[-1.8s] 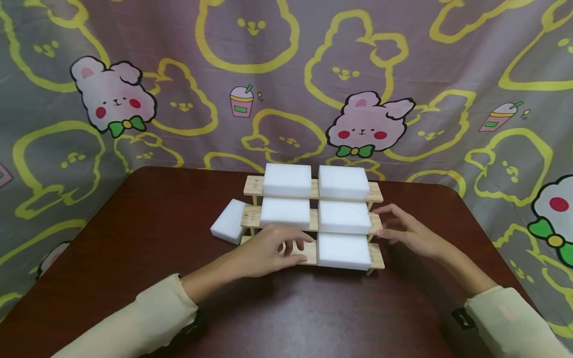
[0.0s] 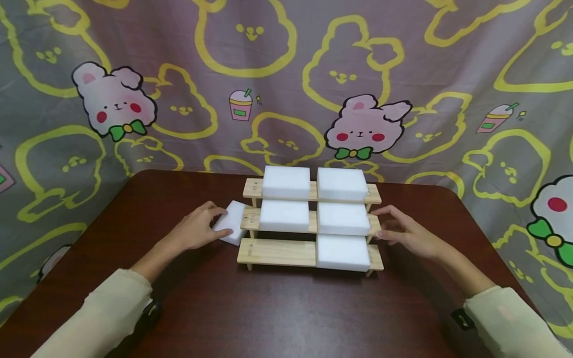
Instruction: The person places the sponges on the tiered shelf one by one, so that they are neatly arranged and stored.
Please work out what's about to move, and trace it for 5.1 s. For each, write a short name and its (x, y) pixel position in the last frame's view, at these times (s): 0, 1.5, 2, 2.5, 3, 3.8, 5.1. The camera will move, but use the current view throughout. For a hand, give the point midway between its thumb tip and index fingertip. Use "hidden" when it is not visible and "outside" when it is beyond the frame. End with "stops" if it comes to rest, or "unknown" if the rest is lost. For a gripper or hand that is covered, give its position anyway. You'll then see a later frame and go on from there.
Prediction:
white rectangular sponge: (231, 223) (224, 220) (220, 218) (216, 215) (213, 216) (203, 221) (221, 240)
left hand: (228, 222) (218, 224) (213, 222) (206, 220) (201, 222) (188, 227) (206, 244)

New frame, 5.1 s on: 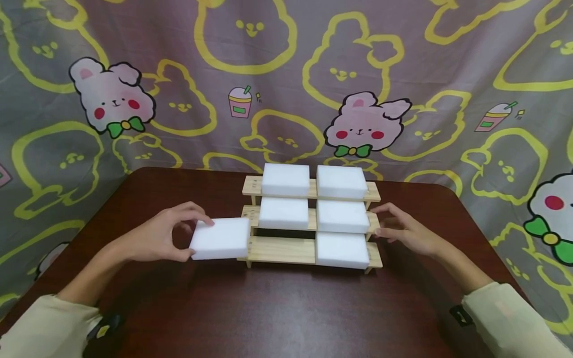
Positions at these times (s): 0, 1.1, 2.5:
white rectangular sponge: (220, 238) (264, 253) (280, 253)
left hand: (205, 241) (249, 256) (260, 259)

